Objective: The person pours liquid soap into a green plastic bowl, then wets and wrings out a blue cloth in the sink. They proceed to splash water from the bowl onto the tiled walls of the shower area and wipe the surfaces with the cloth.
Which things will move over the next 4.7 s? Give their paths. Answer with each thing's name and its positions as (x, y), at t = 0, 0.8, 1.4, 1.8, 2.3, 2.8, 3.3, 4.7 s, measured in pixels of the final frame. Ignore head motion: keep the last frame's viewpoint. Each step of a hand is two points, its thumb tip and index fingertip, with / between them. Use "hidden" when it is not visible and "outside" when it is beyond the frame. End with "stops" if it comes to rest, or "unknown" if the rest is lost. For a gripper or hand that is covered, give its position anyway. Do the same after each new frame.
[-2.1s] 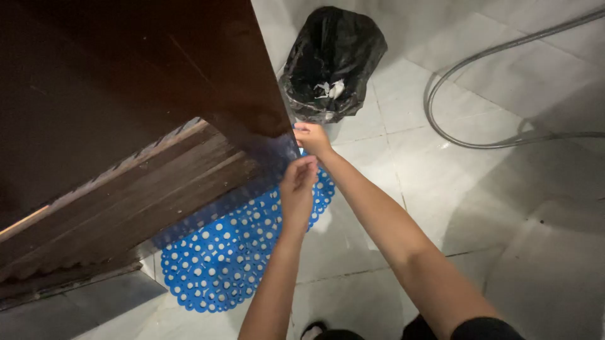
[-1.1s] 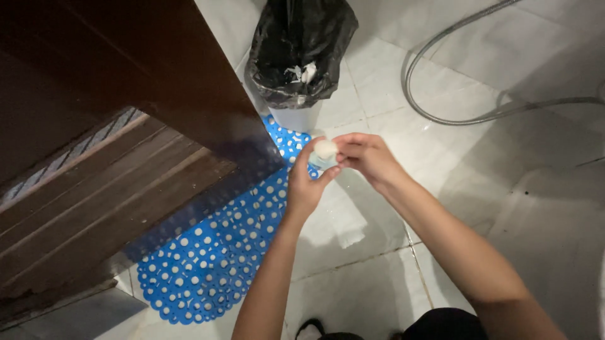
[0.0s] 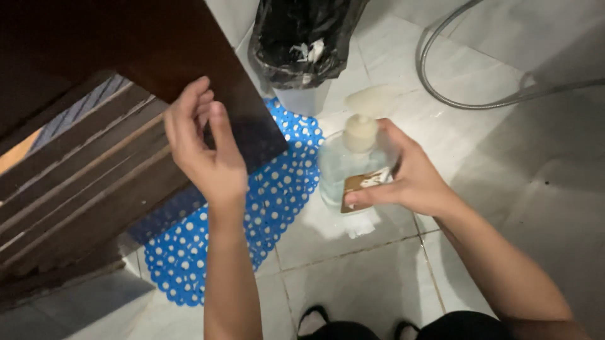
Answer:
clear pump soap bottle: (355, 170) (310, 163) (366, 169) hidden hidden hidden hidden hidden
left hand: (216, 104)/(205, 83) (334, 200)/(301, 137) (414, 236)/(343, 150) unknown
right hand: (350, 202)/(353, 137) (316, 185)/(313, 128) (390, 159)/(373, 119) unknown

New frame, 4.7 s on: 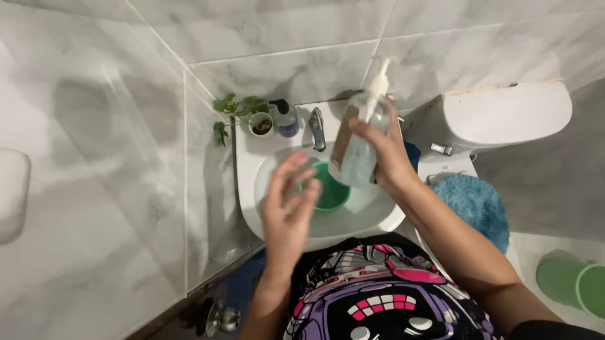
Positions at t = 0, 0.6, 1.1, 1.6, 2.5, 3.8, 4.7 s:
clear pump soap bottle: (360, 140) (351, 167) (359, 153) (363, 156) (363, 191) (362, 188) (379, 181)
green plastic bowl with handle: (327, 188) (327, 188) (327, 188) (327, 188) (327, 188) (327, 188) (313, 179)
left hand: (320, 183)/(303, 155) (313, 153)/(313, 131) (335, 159)/(323, 127) (342, 165)/(325, 131) (322, 136)/(316, 118) (297, 176)/(292, 171) (303, 216)/(295, 214)
right hand: (351, 121)/(382, 93) (345, 145)/(349, 133) (343, 149)/(362, 95) (348, 164)/(362, 105) (357, 194)/(352, 156) (350, 197)/(352, 145) (366, 185)/(378, 134)

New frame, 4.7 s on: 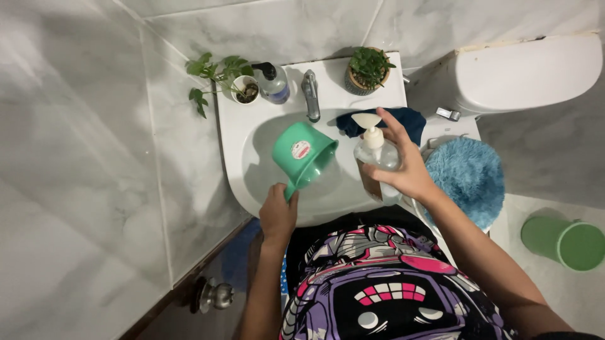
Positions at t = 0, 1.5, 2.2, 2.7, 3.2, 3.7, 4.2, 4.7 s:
clear pump soap bottle: (378, 166) (369, 186) (371, 187) (370, 188) (368, 188) (371, 189) (388, 197) (381, 197)
green plastic bowl with handle: (305, 154) (322, 149) (323, 150) (324, 148) (325, 147) (325, 146) (341, 166) (340, 167)
left hand: (296, 195)/(287, 192) (319, 185)/(305, 189) (319, 184)/(305, 187) (318, 182)/(305, 188) (317, 182)/(304, 188) (315, 180)/(303, 188) (327, 198)/(312, 202) (334, 207)/(316, 197)
right hand: (363, 169)/(380, 111) (355, 182)/(358, 132) (357, 183)/(356, 127) (351, 181)/(347, 132) (349, 182)/(344, 131) (353, 183)/(347, 125) (371, 200)/(358, 150) (366, 191)/(354, 152)

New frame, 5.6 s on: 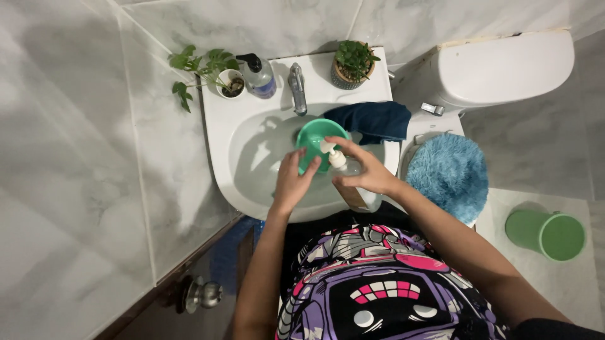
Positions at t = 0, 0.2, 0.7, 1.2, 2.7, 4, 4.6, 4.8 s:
clear pump soap bottle: (352, 181) (349, 180) (346, 168) stops
green plastic bowl with handle: (320, 143) (302, 148) stops
left hand: (321, 160)/(306, 151) (325, 149)/(324, 132) (334, 142)/(324, 126) (309, 123)/(318, 125) (297, 136)/(303, 133) (295, 138)/(301, 135) (299, 138)/(303, 134) (304, 137)/(306, 132)
right hand: (331, 183)/(324, 138) (330, 182)/(325, 127) (326, 177)/(327, 118) (329, 182)/(324, 146) (330, 176)/(323, 141) (324, 175)/(319, 137) (328, 169)/(330, 131) (329, 167)/(330, 134)

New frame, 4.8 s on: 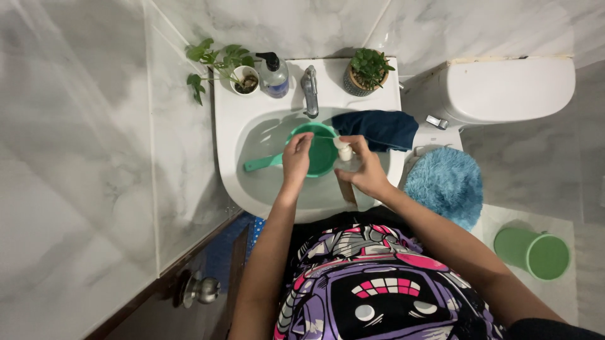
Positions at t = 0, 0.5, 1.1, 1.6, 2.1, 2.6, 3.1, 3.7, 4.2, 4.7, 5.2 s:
clear pump soap bottle: (351, 176) (344, 173) (342, 176) (343, 178) (343, 176) (340, 177) (337, 177) (337, 175) (340, 172) stops
left hand: (311, 138)/(314, 133) (331, 140)/(330, 138) (316, 135)/(345, 157) (337, 143)/(347, 162) (333, 143)/(344, 157) (329, 148)/(346, 164) (328, 145)/(346, 162) (327, 144)/(343, 161) (333, 139)/(344, 152) (328, 141)/(343, 156) (328, 136)/(345, 151)
right hand: (336, 170)/(340, 137) (327, 176)/(332, 133) (332, 187)/(338, 130) (336, 190)/(340, 147) (334, 188)/(340, 143) (330, 189)/(337, 144) (328, 186)/(336, 145) (329, 187)/(336, 144) (334, 181)/(341, 143) stops

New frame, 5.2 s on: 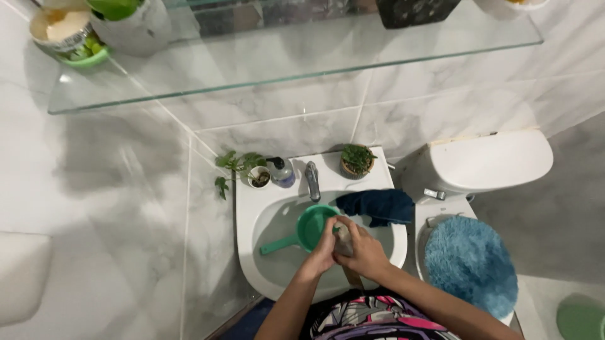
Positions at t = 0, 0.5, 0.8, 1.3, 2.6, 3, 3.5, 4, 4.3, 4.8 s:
clear pump soap bottle: (344, 246) (342, 247) (343, 247) (342, 250) (346, 248) (345, 249) (343, 247) (343, 246) (342, 245) (334, 176)
left hand: (333, 215)/(351, 227) (331, 219)/(349, 229) (330, 216)/(349, 226) (331, 224)/(348, 229) (335, 219)/(349, 227) (333, 220)/(350, 228) (332, 220)/(350, 229) (330, 218)/(350, 229) (329, 216)/(346, 226) (304, 211)/(312, 213)
right hand: (338, 257)/(339, 216) (336, 258)/(337, 221) (336, 257)/(337, 221) (336, 260)/(336, 225) (338, 258)/(340, 223) (336, 259)/(337, 225) (333, 257)/(338, 224) (337, 257)/(334, 221) (333, 254)/(333, 219) (321, 182)/(338, 151)

